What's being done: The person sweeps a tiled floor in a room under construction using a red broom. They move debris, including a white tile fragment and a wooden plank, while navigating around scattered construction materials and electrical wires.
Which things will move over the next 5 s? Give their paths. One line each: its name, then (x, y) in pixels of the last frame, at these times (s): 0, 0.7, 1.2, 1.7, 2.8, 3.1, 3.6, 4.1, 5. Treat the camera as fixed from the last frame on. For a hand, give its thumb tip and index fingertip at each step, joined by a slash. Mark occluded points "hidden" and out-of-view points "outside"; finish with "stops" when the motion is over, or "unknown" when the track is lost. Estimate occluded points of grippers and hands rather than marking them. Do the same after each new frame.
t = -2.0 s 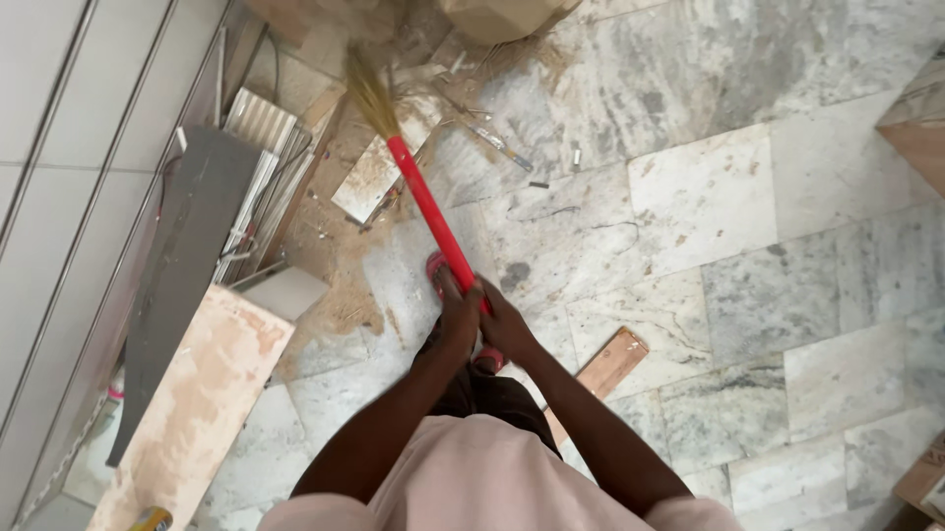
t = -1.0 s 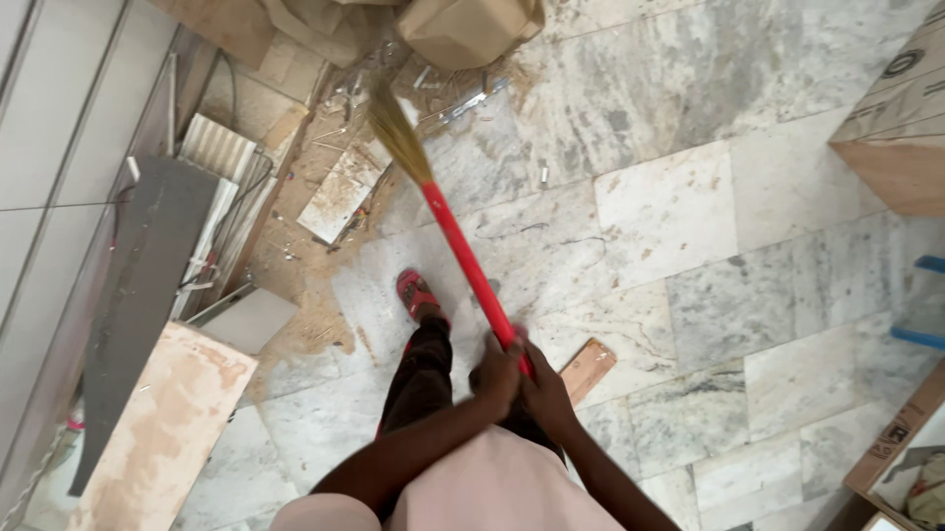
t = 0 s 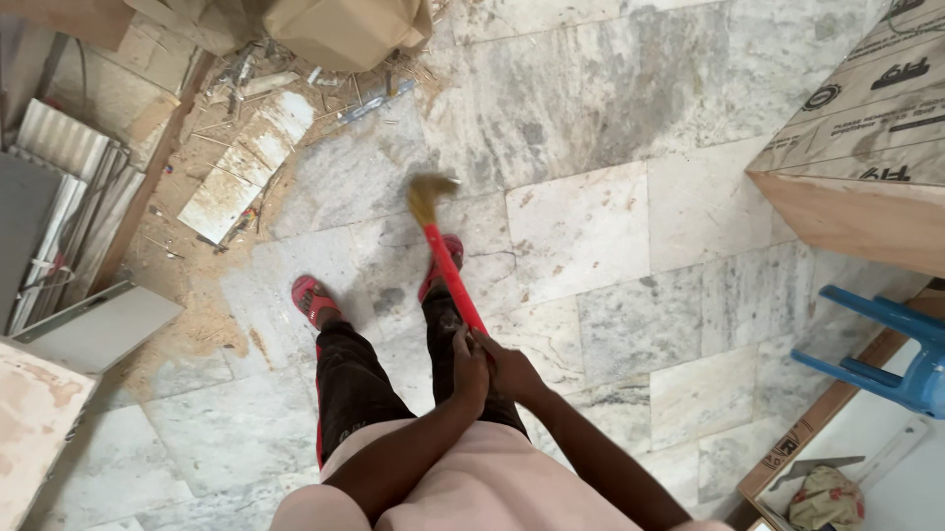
red-handled grass broom: (444, 263) (374, 221) (469, 197) (320, 178) (222, 306) (251, 368) (300, 262) (292, 354) (273, 424)
left hand: (476, 337)/(466, 320) (430, 291)/(424, 298) (476, 283)/(468, 288) (415, 265)/(408, 264) (327, 334)/(334, 336) (359, 390)/(371, 386) (397, 295)/(405, 301) (402, 379)/(412, 377) (371, 428)/(383, 422)
right hand: (482, 362)/(477, 325) (432, 323)/(434, 296) (459, 312)/(476, 286) (417, 304)/(418, 270) (311, 385)/(306, 360) (371, 412)/(361, 388) (373, 346)/(376, 319) (412, 405)/(398, 380) (373, 464)/(358, 434)

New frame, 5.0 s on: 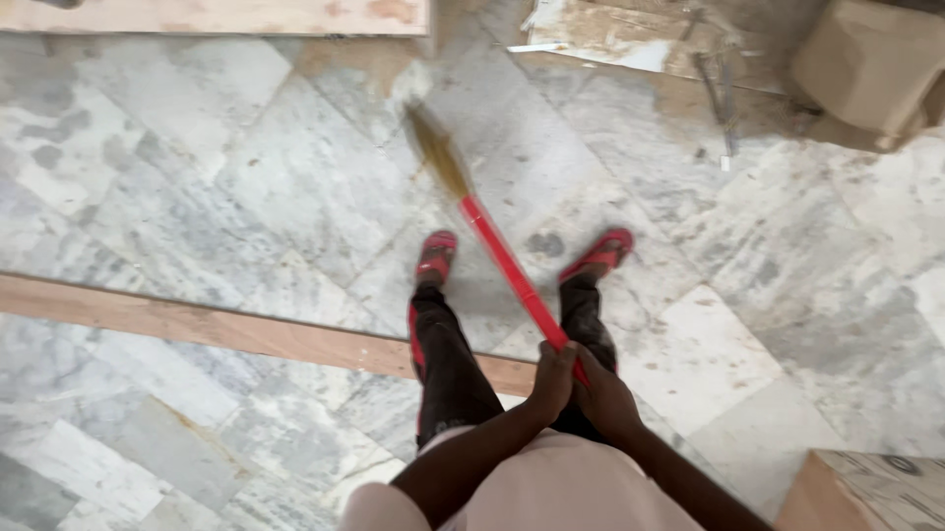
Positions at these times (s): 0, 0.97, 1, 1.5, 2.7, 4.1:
red-handled grass broom: (492, 240) (326, 181) (327, 170) (314, 185) (71, 135) (329, 173)
left hand: (570, 340)/(565, 342) (387, 248)/(376, 247) (389, 241)/(382, 243) (369, 270)/(371, 275) (120, 219)/(139, 225) (342, 266)/(348, 270)
right hand: (572, 373)/(578, 337) (372, 267)/(385, 248) (373, 262)/(387, 244) (358, 301)/(372, 278) (108, 242)/(125, 222) (327, 292)/(348, 273)

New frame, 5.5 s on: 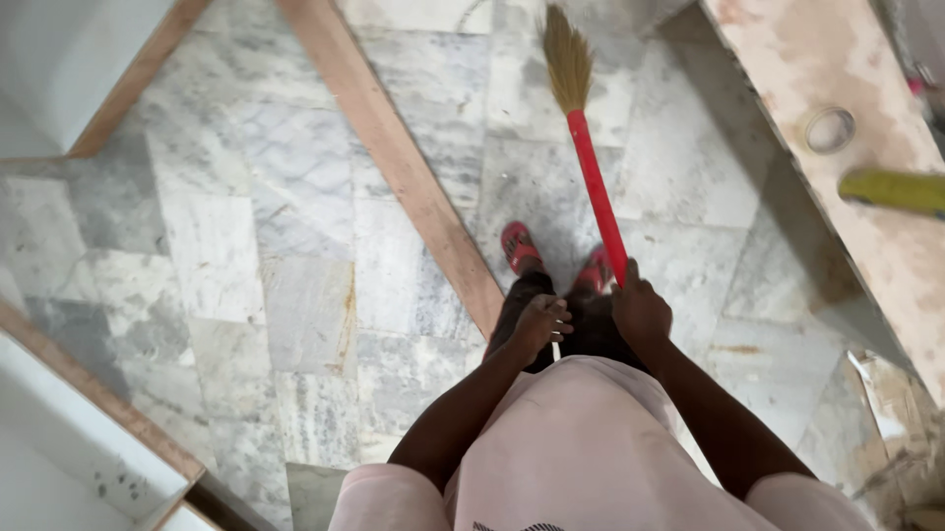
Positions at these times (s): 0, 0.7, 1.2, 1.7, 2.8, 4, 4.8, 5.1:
red-handled grass broom: (588, 162) (638, 21) (559, 1) outside outside outside outside outside
left hand: (564, 299)/(564, 302) (564, 162)/(562, 167) (600, 66)/(593, 78) outside/(460, 7) outside outside outside outside
right hand: (611, 288)/(632, 258) (664, 136)/(681, 121) (580, 104)/(585, 91) (460, 22)/(465, 24) outside outside outside outside

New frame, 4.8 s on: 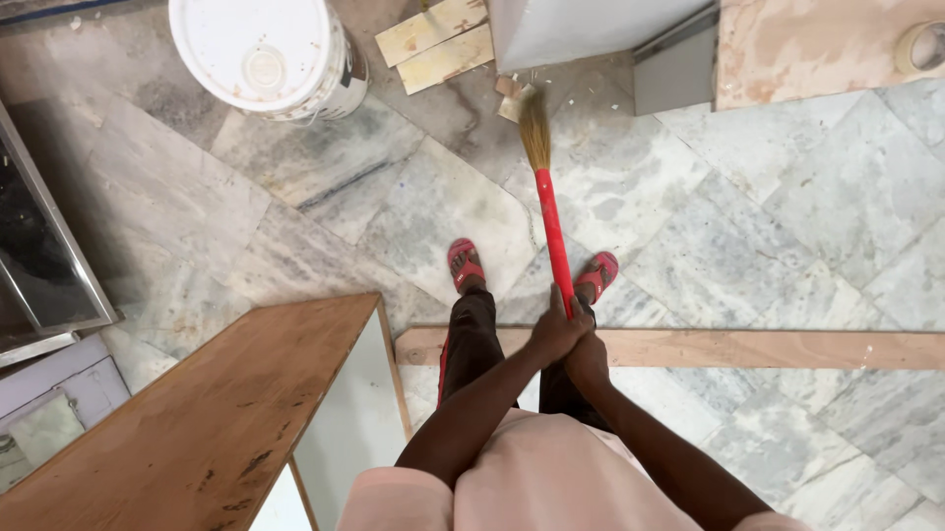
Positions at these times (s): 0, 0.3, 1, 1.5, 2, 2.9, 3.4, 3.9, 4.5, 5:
red-handled grass broom: (549, 211) (517, 238) (615, 229) (665, 235) (700, 190) outside outside outside outside outside
left hand: (587, 319)/(550, 283) (585, 345)/(542, 318) (661, 338)/(629, 308) (684, 357)/(649, 325) (716, 286)/(690, 272) outside outside outside outside outside
right hand: (562, 336)/(570, 324) (572, 362)/(570, 338) (639, 354)/(636, 350) (664, 375)/(668, 364) (676, 305)/(671, 304) outside outside outside outside outside

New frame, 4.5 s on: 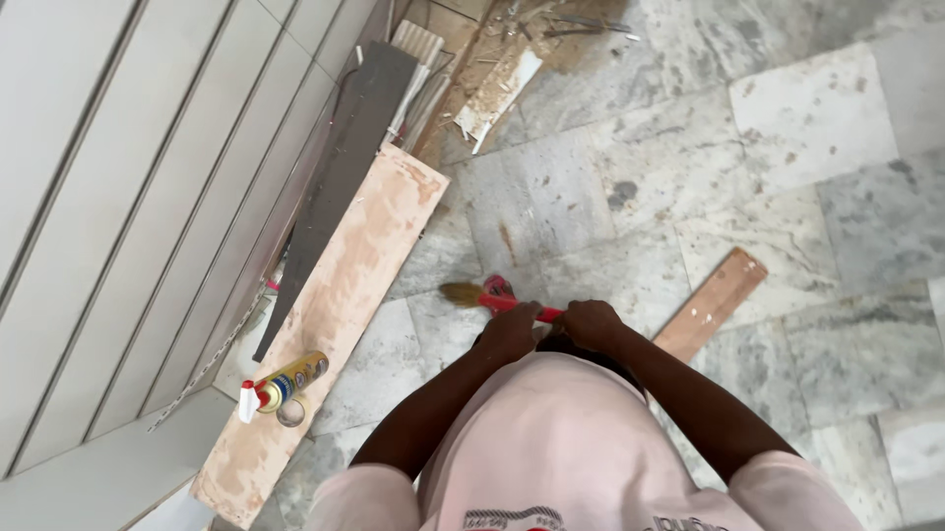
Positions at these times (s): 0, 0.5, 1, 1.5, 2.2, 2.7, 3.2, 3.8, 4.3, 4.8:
red-handled grass broom: (501, 304) (538, 175) (542, 278) (494, 252) (532, 138) (567, 155) (601, 167) (691, 158) (642, 83) outside
bench-like wooden plank with grey end panels: (328, 327) (328, 327) (335, 310) (358, 271) (378, 234) (389, 205) (464, 159) (464, 159) (464, 159) hidden
left hand: (540, 333)/(535, 316) (472, 279)/(460, 261) (442, 207)/(429, 190) (453, 207)/(437, 190) (449, 204)/(433, 186) (461, 207)/(448, 192) (525, 238)/(514, 222) (620, 225)/(608, 230) (645, 161)/(635, 173) (687, 65)/(671, 77)
right hand: (568, 330)/(559, 329) (620, 263)/(620, 248) (646, 300)/(653, 296) (559, 278)/(562, 265) (601, 182)/(609, 170) (619, 226)/(620, 236) (615, 255)/(617, 262) (657, 207)/(677, 199) (701, 183)/(707, 175) (687, 74)/(685, 72)

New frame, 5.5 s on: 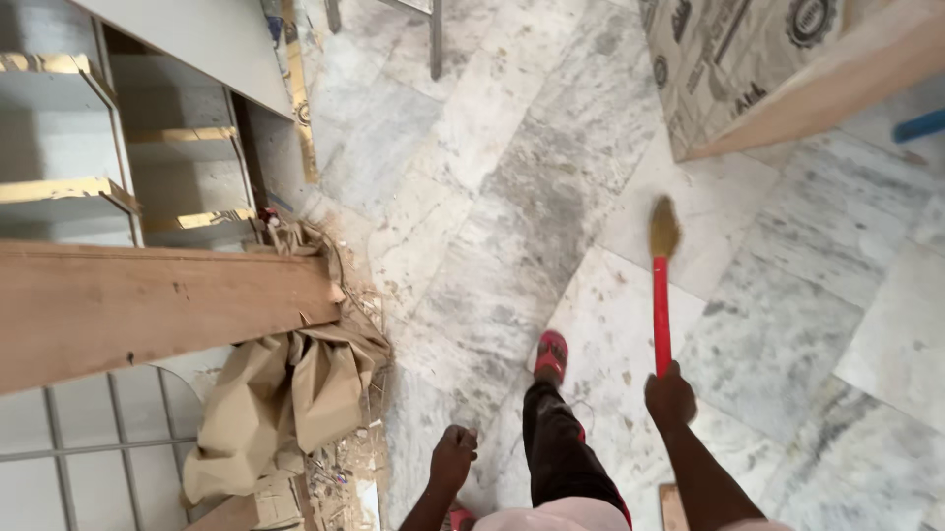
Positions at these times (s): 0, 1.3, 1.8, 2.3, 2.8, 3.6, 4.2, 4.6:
red-handled grass broom: (661, 295) (651, 89) outside outside outside outside outside outside
blue electrical wire: hidden outside outside outside outside outside outside (648, 39)
green electrical wire: hidden outside outside outside outside outside outside (634, 38)
left hand: (475, 429)/(474, 439) outside/(590, 2) outside outside outside outside outside outside
right hand: (646, 375)/(665, 364) (626, 79)/(624, 91) outside outside outside outside outside outside

